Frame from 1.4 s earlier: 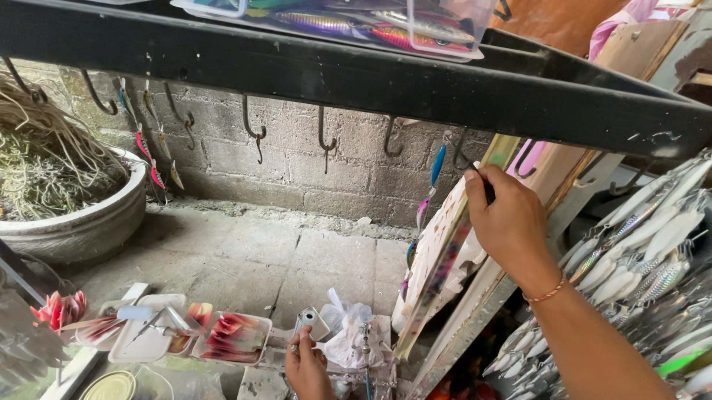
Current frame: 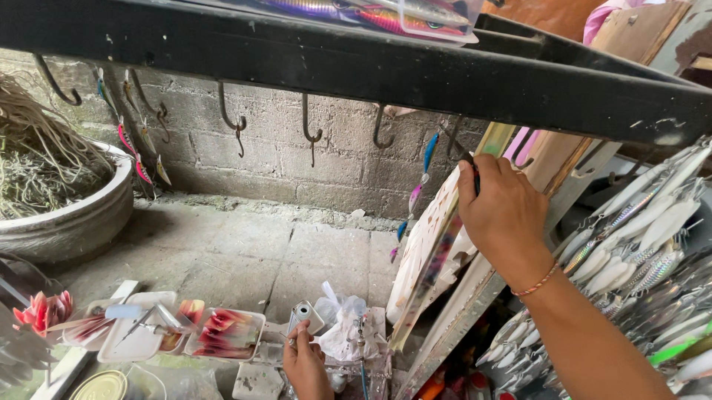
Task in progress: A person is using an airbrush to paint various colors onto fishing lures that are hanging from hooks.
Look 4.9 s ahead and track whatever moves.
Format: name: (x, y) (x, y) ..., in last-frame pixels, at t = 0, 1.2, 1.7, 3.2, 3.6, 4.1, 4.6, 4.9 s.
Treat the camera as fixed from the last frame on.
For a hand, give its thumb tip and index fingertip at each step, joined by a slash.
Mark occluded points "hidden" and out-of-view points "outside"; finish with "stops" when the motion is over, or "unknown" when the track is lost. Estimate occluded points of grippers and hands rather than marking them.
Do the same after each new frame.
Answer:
chain of blue and pink fishing lures: (416, 193) (418, 203) (418, 203) (416, 229) stops
dark metal tweezers: (464, 154) (467, 191) (412, 266) (428, 313) stops
left hand: (301, 334)/(309, 328) (310, 332)/(311, 335) (348, 346)/(365, 334) (395, 388)/(422, 386) (398, 392)/(425, 389) (397, 390)/(423, 386) (402, 389)/(427, 392) (399, 388)/(424, 387)
right hand: (466, 173)/(477, 176) (462, 215)/(454, 224) (393, 280)/(390, 277) (395, 336)/(397, 331) stops

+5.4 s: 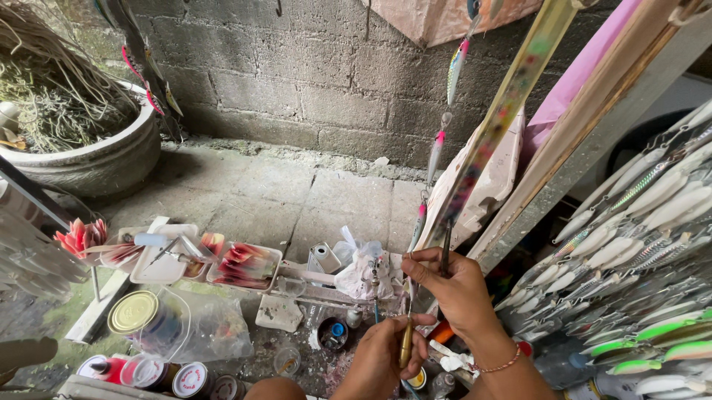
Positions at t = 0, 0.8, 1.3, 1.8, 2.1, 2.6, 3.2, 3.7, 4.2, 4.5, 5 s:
silver airbrush with plastic cup: (375, 272) (375, 272) (370, 273) (377, 255) (448, 201) (526, 160) (519, 134) (556, 55) (546, 46) (543, 113) (533, 140)
chain of blue and pink fishing lures: (436, 154) (412, 159) (412, 158) (409, 152) (420, 147) (427, 148) (436, 149) stops
dark metal tweezers: (446, 249) (360, 355) hidden hidden hidden hidden hidden hidden hidden hidden hidden
wooden-handled hook tool: (406, 339) (352, 318) (337, 299) (349, 296) hidden hidden hidden hidden hidden hidden hidden
left hand: (408, 325)/(435, 326) (346, 303)/(374, 313) (327, 291)/(357, 299) (347, 292)/(362, 299) (369, 295)/(388, 304) (392, 294)/(408, 296) (402, 293)/(405, 285) (403, 291)/(402, 280) stops
right hand: (406, 273)/(411, 267) (351, 366)/(351, 376) (376, 306)/(379, 309) (379, 261)/(377, 257) (440, 216)/(444, 193) (523, 187)/(537, 144) (521, 154)/(536, 132) (565, 51)/(568, 26) (559, 39)/(559, 24) (548, 122)/(551, 96) (534, 153)/(548, 136)

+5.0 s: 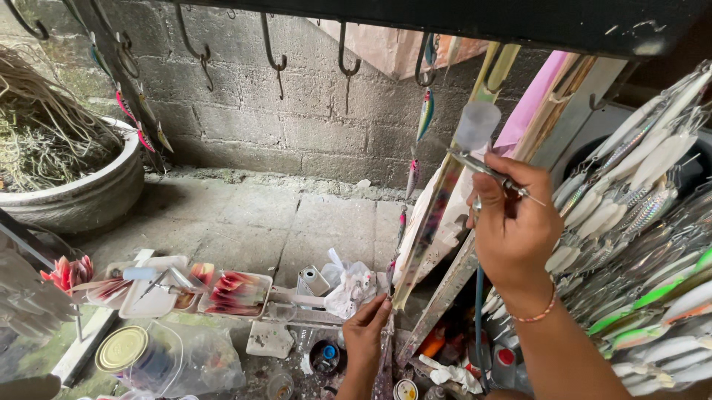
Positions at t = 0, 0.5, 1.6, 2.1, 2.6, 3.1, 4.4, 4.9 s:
silver airbrush with plastic cup: (486, 171) (492, 147) (503, 120) (493, 138) (491, 129) (473, 174) (479, 163) (475, 174)
right hand: (484, 186)/(495, 170) (489, 163)/(505, 149) (502, 133)/(513, 114) (490, 154)/(501, 140) (488, 139)/(502, 123) (473, 189)/(478, 170) (475, 175)/(492, 165) (475, 188)/(480, 171)

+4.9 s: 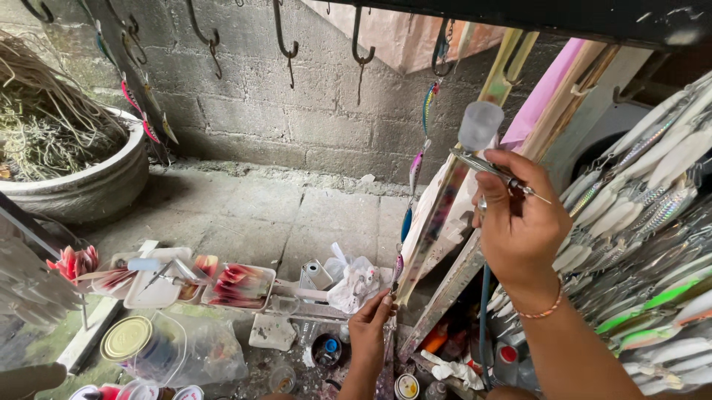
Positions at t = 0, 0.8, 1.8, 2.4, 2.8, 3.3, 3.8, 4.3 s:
silver airbrush with plastic cup: (486, 169) (510, 126) (477, 237) (479, 240) (495, 214) (501, 177) (506, 190) (497, 207)
left hand: (391, 307)/(389, 295) (395, 312)/(386, 296) (396, 319)/(397, 306) (410, 322)/(405, 308) stops
right hand: (486, 183)/(491, 165) (508, 140)/(528, 124) (475, 253)/(481, 230) (478, 254)/(479, 237) (495, 229)/(506, 217) (497, 188)/(503, 169) (503, 201)/(508, 182) (493, 222)/(506, 208)

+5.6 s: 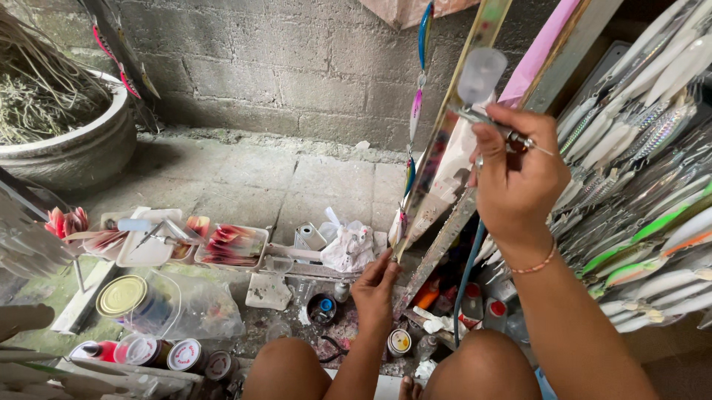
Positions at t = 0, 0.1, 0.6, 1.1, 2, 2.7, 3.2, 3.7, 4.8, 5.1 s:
silver airbrush with plastic cup: (491, 127) (479, 158) (491, 127) (493, 101) (488, 133) (489, 130) (482, 154) (474, 174) (471, 184) (498, 130)
right hand: (485, 137)/(494, 124) (475, 172)/(491, 165) (485, 138)/(497, 129) (490, 108)/(502, 94) (483, 142)/(497, 133) (484, 142)/(498, 133) (477, 164)/(491, 161) (470, 186)/(483, 179) (466, 194)/(472, 181) (489, 139)/(505, 130)

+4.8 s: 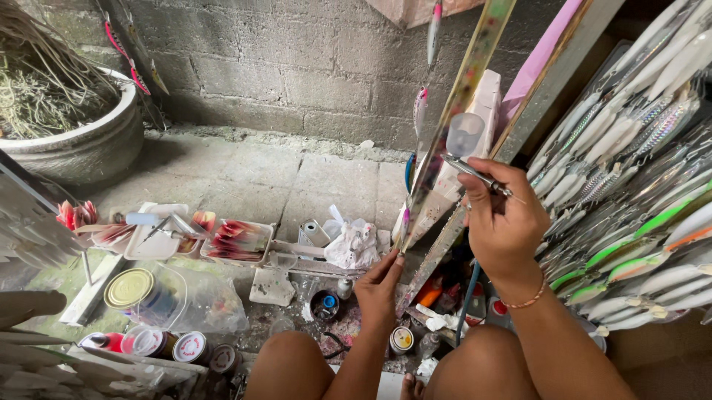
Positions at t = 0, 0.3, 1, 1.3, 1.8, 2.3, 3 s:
silver airbrush with plastic cup: (475, 176) (502, 122) (480, 193) (467, 223) (460, 231) (470, 223) (468, 179)
right hand: (470, 185)/(476, 173) (493, 130)/(509, 122) (477, 198)/(488, 188) (464, 229)/(473, 221) (459, 237)/(465, 227) (470, 228)/(479, 222) (465, 184)/(472, 177)

